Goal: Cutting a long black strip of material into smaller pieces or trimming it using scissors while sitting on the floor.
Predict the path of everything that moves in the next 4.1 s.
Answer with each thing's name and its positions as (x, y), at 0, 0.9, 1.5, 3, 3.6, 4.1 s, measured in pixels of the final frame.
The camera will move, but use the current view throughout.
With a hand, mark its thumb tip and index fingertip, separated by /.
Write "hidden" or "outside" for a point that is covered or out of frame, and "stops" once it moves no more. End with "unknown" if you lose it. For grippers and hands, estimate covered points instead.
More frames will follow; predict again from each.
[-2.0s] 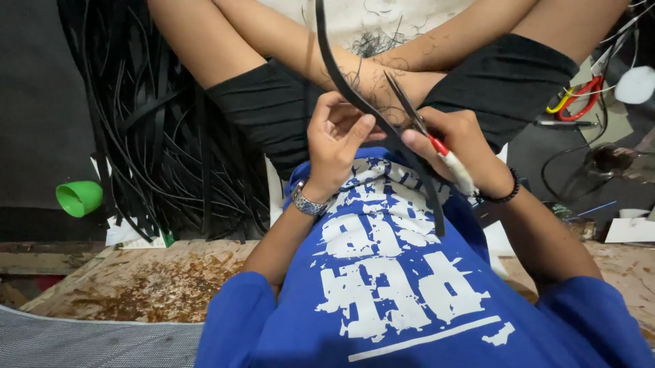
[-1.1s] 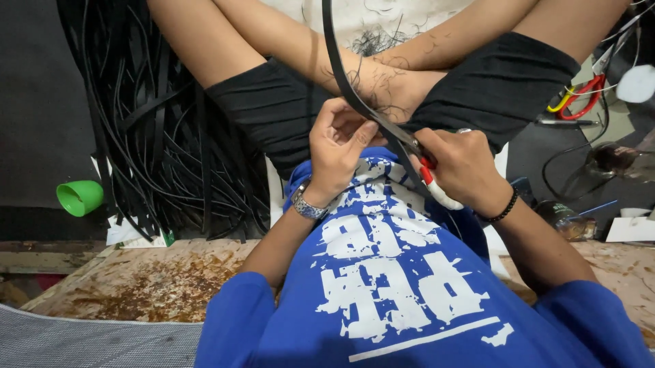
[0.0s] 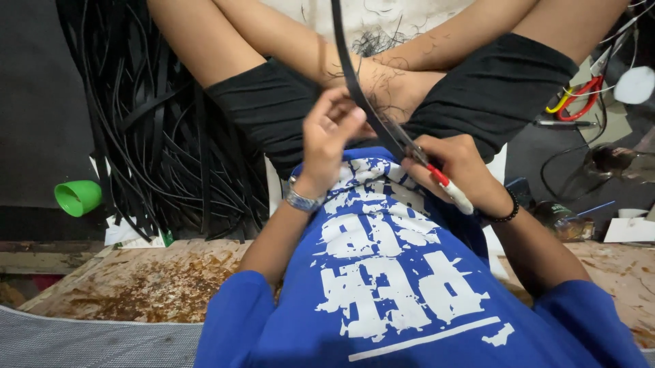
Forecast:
long black strip: (368, 109) (376, 121) (385, 128) (389, 136) (380, 119) (377, 121)
scissors with red and white handles: (430, 169) (414, 160) (413, 156) (412, 157) (428, 163) (424, 165)
left hand: (360, 110)/(355, 88) (370, 126)/(356, 101) (381, 133)/(367, 108) (374, 130)/(360, 106) (364, 107)/(363, 90) (358, 108)/(343, 86)
right hand: (404, 164)/(410, 165) (402, 158)/(416, 149) (409, 147)/(416, 145) (397, 150)/(417, 146) (402, 157)/(413, 161) (410, 163)/(418, 153)

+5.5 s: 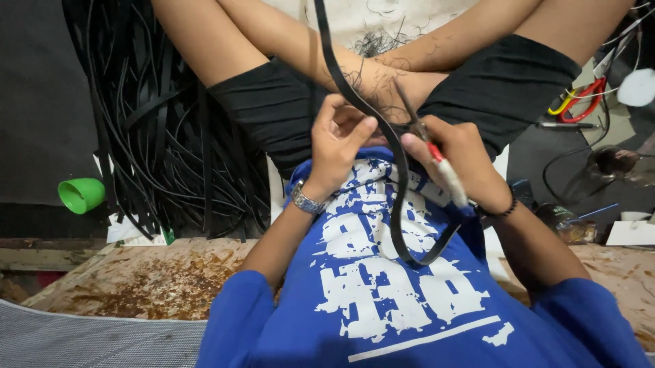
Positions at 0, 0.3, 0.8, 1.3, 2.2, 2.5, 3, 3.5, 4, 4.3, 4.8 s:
long black strip: (388, 131) (379, 114) (386, 123) (369, 115) (376, 120) (380, 124) (373, 117) (377, 123) (383, 127) stops
scissors with red and white handles: (432, 149) (459, 214) (448, 149) (436, 158) (410, 157) (426, 151) (431, 149) (410, 160) (419, 150) (422, 162) (414, 154)
left hand: (372, 120)/(359, 102) (338, 82)/(324, 63) (394, 142)/(385, 117) (341, 94)/(331, 76) (376, 125)/(356, 89) (374, 127)/(354, 90) (344, 101)/(324, 63) (363, 116)/(342, 87) (375, 128)/(358, 96) (353, 101)/(343, 75) (366, 107)/(354, 78)
right hand: (405, 143)/(418, 147) (434, 253)/(437, 229) (417, 154)/(423, 131) (420, 158)/(429, 139) (397, 152)/(412, 147) (399, 143)/(408, 146) (409, 144)/(420, 142) (399, 151)/(411, 147) (401, 142)/(409, 139) (392, 152)/(404, 158) (394, 153)/(410, 138)

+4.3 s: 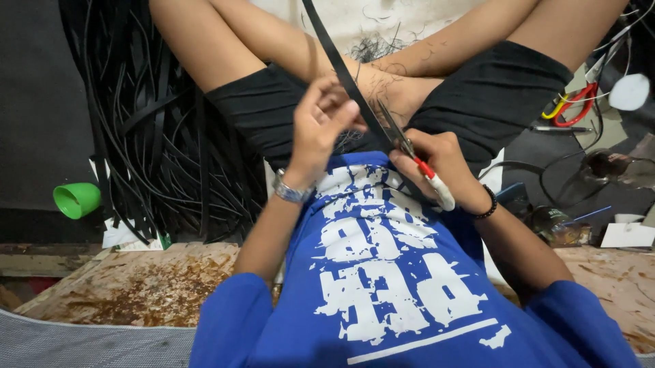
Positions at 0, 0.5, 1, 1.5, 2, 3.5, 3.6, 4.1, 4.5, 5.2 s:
long black strip: (377, 128) (382, 129) (383, 131) (383, 129) (381, 132) (377, 133) (380, 132) (383, 134) (390, 138) (390, 140)
scissors with red and white handles: (420, 164) (411, 156) (409, 157) (422, 154) (420, 159) (437, 154) (415, 162) (411, 158) stops
left hand: (351, 103)/(341, 78) (364, 110)/(352, 81) (368, 118)/(358, 88) (376, 126)/(367, 97) (359, 109)/(341, 82) (344, 102)/(333, 73) (351, 106)/(338, 77) (362, 120)/(347, 91) (373, 126)/(357, 95) (377, 128)/(364, 93)
right hand: (390, 154)/(402, 160) (391, 155)/(408, 140) (393, 149)/(412, 143) (392, 147)/(402, 154) (399, 150)/(412, 143) (414, 143)/(419, 139) (399, 156)/(408, 141) (400, 149)/(411, 149) (405, 146)/(416, 147) (398, 148)/(413, 146)

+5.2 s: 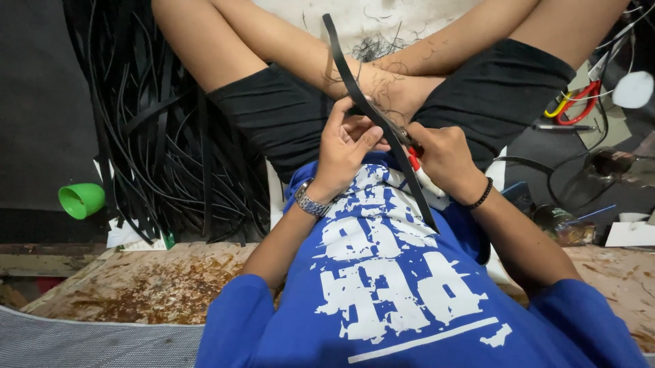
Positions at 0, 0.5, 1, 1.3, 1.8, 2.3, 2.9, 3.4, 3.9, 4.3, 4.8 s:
left hand: (379, 128)/(365, 94) (345, 93)/(332, 63) (363, 111)/(342, 82) (364, 117)/(343, 88) (375, 125)/(355, 88) (381, 131)/(359, 92) (358, 110)/(347, 92) (368, 120)/(358, 100) (373, 124)/(364, 103) (344, 94)/(336, 78) (354, 108)/(341, 94)
right hand: (400, 148)/(414, 146) (393, 156)/(405, 163) (389, 148)/(404, 139) (397, 149)/(407, 145) (396, 142)/(407, 139) (390, 144)/(408, 140) (395, 147)/(403, 143) (396, 143)/(407, 143) (396, 138)/(408, 134) (386, 148)/(397, 153) (388, 147)/(396, 136)

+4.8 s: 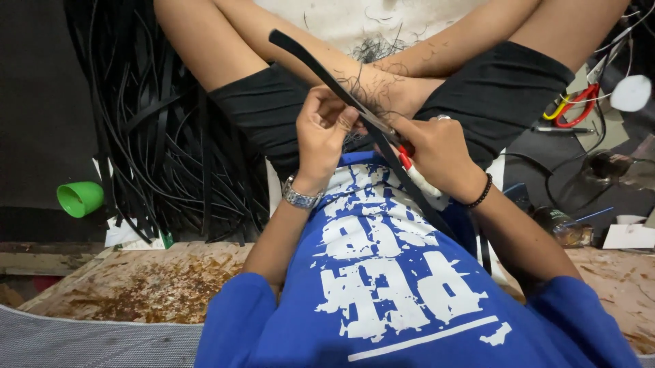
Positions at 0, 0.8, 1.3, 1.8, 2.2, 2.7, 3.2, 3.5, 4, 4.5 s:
long black strip: (382, 141) (386, 140) (369, 151) (366, 151) (381, 152) (385, 155) (390, 158) (388, 148) (382, 157) (387, 157)
scissors with red and white handles: (401, 153) (420, 150) (404, 159) (391, 158) (402, 156) (405, 155) (413, 154) (416, 153) (406, 160) (400, 154)
left hand: (353, 107)/(341, 94) (364, 117)/(364, 113) (302, 90)/(322, 93) (330, 105)/(341, 115) (351, 103)/(358, 117) (360, 111)/(371, 122) (363, 115)/(372, 128) (358, 108)/(368, 112) (323, 91)/(329, 85) (344, 106)/(353, 98)
right hand: (387, 147)/(395, 136) (392, 140)/(400, 149) (386, 153)/(396, 143) (379, 146)/(387, 146) (390, 146)/(401, 142) (393, 148)/(404, 141) (395, 137)/(401, 137) (389, 142)/(397, 149) (393, 154)/(401, 148) (390, 144)/(399, 138)

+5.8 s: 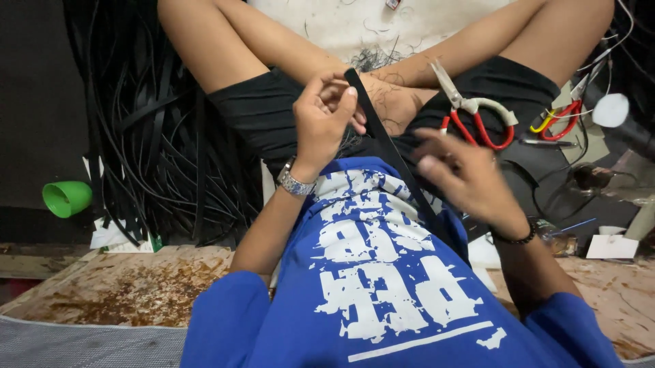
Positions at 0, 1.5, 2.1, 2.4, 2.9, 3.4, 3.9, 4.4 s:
long black strip: (394, 155) (352, 6) (348, 38) (329, 59) (347, 78) (333, 84) (345, 91) (349, 91)
scissors with red and white handles: (469, 109) (469, 109) (461, 122) (422, 153) (398, 148) (399, 159) stops
left hand: (353, 94)/(350, 75) (356, 49)/(358, 31) (364, 92)/(361, 75) (360, 103)/(360, 94) (366, 123)/(363, 99) (363, 119)/(345, 80) (368, 128)/(351, 84) (372, 133)/(356, 87)

